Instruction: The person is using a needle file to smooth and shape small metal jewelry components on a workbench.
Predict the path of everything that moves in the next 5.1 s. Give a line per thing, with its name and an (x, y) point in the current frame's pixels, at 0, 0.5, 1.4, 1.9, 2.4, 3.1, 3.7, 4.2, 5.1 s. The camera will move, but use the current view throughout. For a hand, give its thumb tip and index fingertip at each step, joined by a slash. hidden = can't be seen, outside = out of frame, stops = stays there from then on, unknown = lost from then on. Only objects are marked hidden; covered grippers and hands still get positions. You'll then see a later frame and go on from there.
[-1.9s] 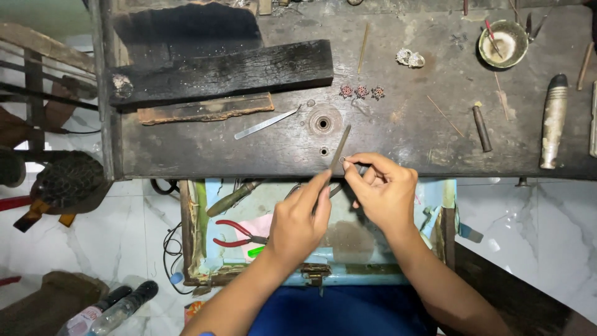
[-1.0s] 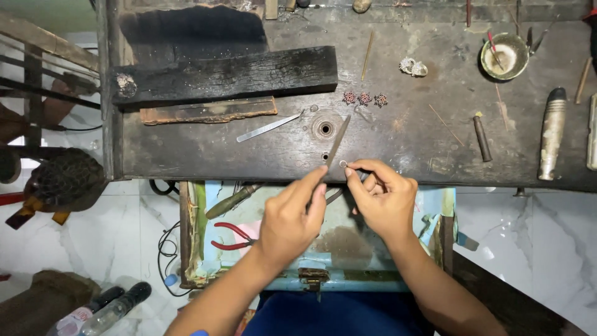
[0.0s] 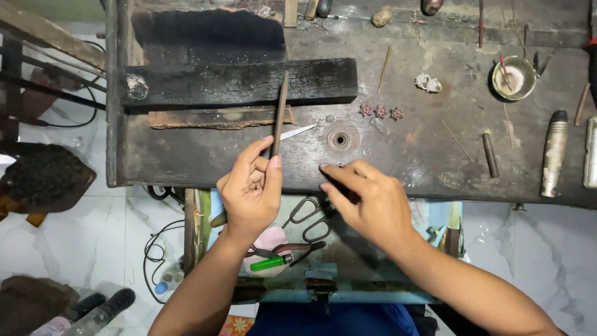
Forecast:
metal needle file: (280, 114) (284, 116) (356, 198) (362, 187) (366, 180) (357, 195) (370, 173) (369, 176) (364, 182)
small silver ring: (322, 169) (365, 186) (370, 186) stops
left hand: (272, 159)/(270, 141) (274, 160)/(274, 143) (340, 235)/(343, 219) (345, 224)/(348, 209) (349, 214)/(358, 200) (341, 232)/(344, 217) (353, 208)/(359, 195) (352, 209)/(361, 195) (342, 216)/(346, 203)
right hand: (329, 186)/(325, 172) (368, 192)/(365, 188) (373, 189)/(375, 189) (370, 189)/(370, 189) (370, 189)/(372, 187) (369, 189)/(380, 203) (370, 190)/(371, 191) (370, 189)/(371, 191) (369, 189)/(385, 204)

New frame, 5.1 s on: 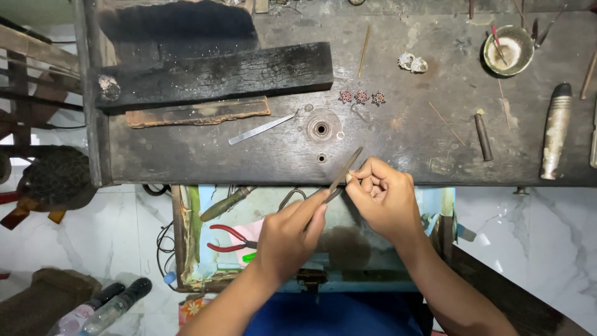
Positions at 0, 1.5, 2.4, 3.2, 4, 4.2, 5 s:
metal needle file: (343, 172) (344, 167) (343, 169) (327, 166) (325, 178) (334, 182) (341, 178)
left hand: (321, 208)/(325, 194) (326, 204)/(330, 186) (325, 209)/(329, 193) (310, 206)/(313, 190) (309, 215)/(311, 199) (315, 222)/(319, 207) (322, 216)/(327, 202)
right hand: (350, 179)/(365, 194) (350, 178)/(365, 192) (350, 178)/(363, 192) (351, 179)/(355, 183) (351, 179)/(357, 172) (355, 178)/(356, 176) (352, 177)/(356, 188)

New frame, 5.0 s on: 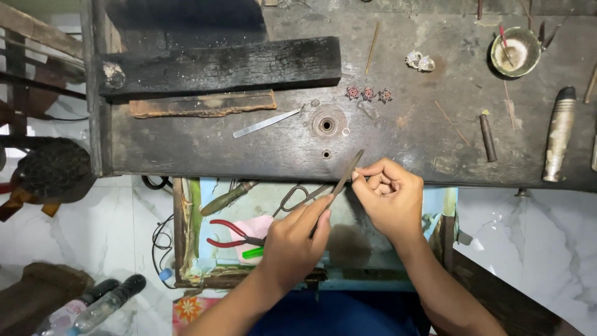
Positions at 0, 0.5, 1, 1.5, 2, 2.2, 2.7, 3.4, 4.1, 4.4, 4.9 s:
metal needle file: (346, 175) (348, 169) (357, 149) (326, 181) (336, 189) (339, 183) (342, 175) (352, 157) (349, 162) (353, 155) (344, 170)
left hand: (325, 213)/(331, 198) (327, 205)/(336, 191) (335, 188)/(339, 172) (309, 219)/(311, 205) (317, 225)/(321, 210) (319, 221)/(324, 207) (325, 214)/(332, 198) (333, 194)/(342, 180) (331, 197)/(340, 184) (328, 190)/(336, 177) (323, 204)/(327, 190)
right hand: (356, 174)/(360, 185) (357, 176)/(358, 173) (356, 173)/(361, 183) (355, 170)/(354, 167) (355, 174)/(354, 174) (355, 173)/(355, 173) (356, 174)/(355, 170) (356, 174)/(355, 169) (356, 173)/(356, 168) (356, 172)/(356, 167) (355, 171)/(355, 174)

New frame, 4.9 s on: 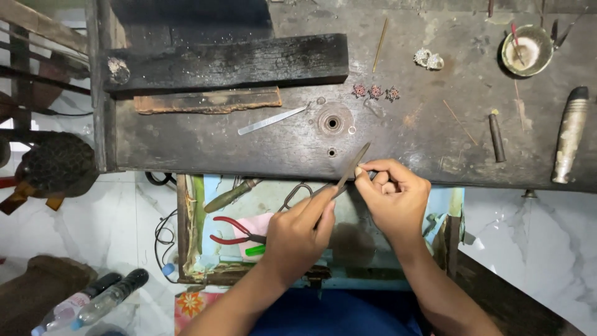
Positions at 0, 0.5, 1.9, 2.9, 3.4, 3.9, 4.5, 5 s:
metal needle file: (351, 169) (360, 150) (330, 161) (346, 179) (350, 176) (352, 167) (329, 182) (343, 187)
left hand: (329, 204)/(334, 189) (338, 187)/(345, 172) (316, 204)/(317, 189) (330, 219)/(333, 203) (339, 216)/(343, 197) (338, 203)/(343, 188) (316, 221)/(317, 206) (327, 225)/(330, 210)
right hand: (362, 171)/(361, 174) (363, 171)/(363, 167) (363, 168)/(364, 159) (362, 174)/(359, 176) (363, 176)/(362, 170) (362, 174)/(361, 176) (357, 172)/(356, 168) (361, 172)/(360, 173)

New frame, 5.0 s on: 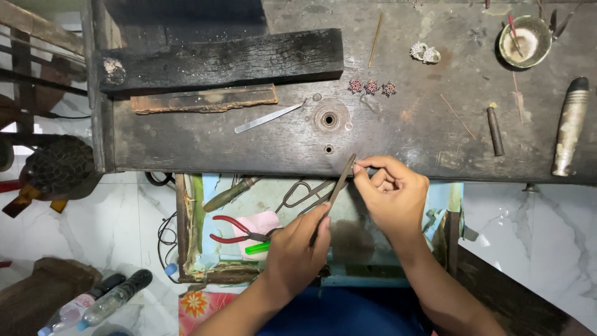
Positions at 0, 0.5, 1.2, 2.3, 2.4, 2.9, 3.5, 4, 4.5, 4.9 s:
metal needle file: (340, 183) (329, 169) (340, 187) (348, 167) (356, 149) (354, 144) (346, 174) (351, 163) (354, 146) (327, 158)
left hand: (325, 221)/(328, 206) (317, 207)/(317, 191) (323, 227)/(327, 212) (335, 203)/(339, 189) (340, 187)/(347, 174) (337, 184)/(340, 168) (332, 215)/(336, 200) (342, 202)/(344, 186) (341, 186)/(347, 171) (312, 199)/(312, 185)
right hand: (359, 167)/(358, 168) (354, 164)/(361, 149) (359, 170)/(358, 174) (360, 172)/(360, 168) (359, 172)/(359, 168) (359, 169)/(358, 174) (358, 170)/(358, 176) (360, 172)/(360, 167) (360, 172)/(358, 167) (356, 170)/(360, 149)

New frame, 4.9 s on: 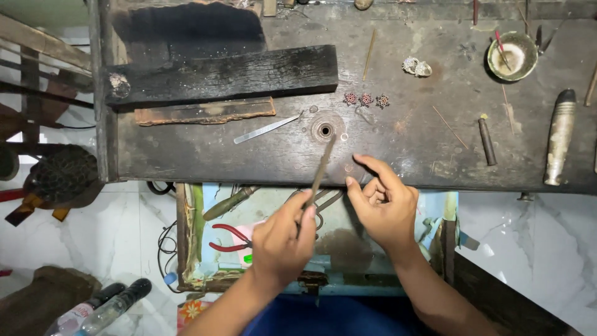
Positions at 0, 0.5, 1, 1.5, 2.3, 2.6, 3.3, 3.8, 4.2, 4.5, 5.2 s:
metal needle file: (322, 168) (258, 111) (262, 116) (263, 116) (270, 115) (285, 124) (328, 187) (327, 189) (332, 194) (336, 192) (348, 163)
small silver ring: (349, 169) (352, 165) (352, 140) stops
small silver ring: hidden hidden hidden (322, 176) (360, 168) (359, 177) (353, 172) stops
left hand: (308, 208)/(308, 194) (250, 155)/(246, 141) (254, 158)/(249, 144) (254, 157)/(250, 143) (260, 155)/(257, 143) (274, 168)/(273, 156) (314, 220)/(311, 207) (314, 222)/(314, 209) (319, 232)/(320, 216) (322, 232)/(326, 216) (333, 201)/(340, 186)
right hand: (351, 179)/(355, 159) (356, 175)/(354, 164) (315, 177)/(314, 160) (327, 184)/(320, 182) (363, 182)/(360, 167) (360, 186)/(361, 179) (360, 183)/(358, 170) (350, 182)/(355, 179) (355, 180)/(357, 180) (354, 180)/(353, 180) (356, 180)/(355, 175)

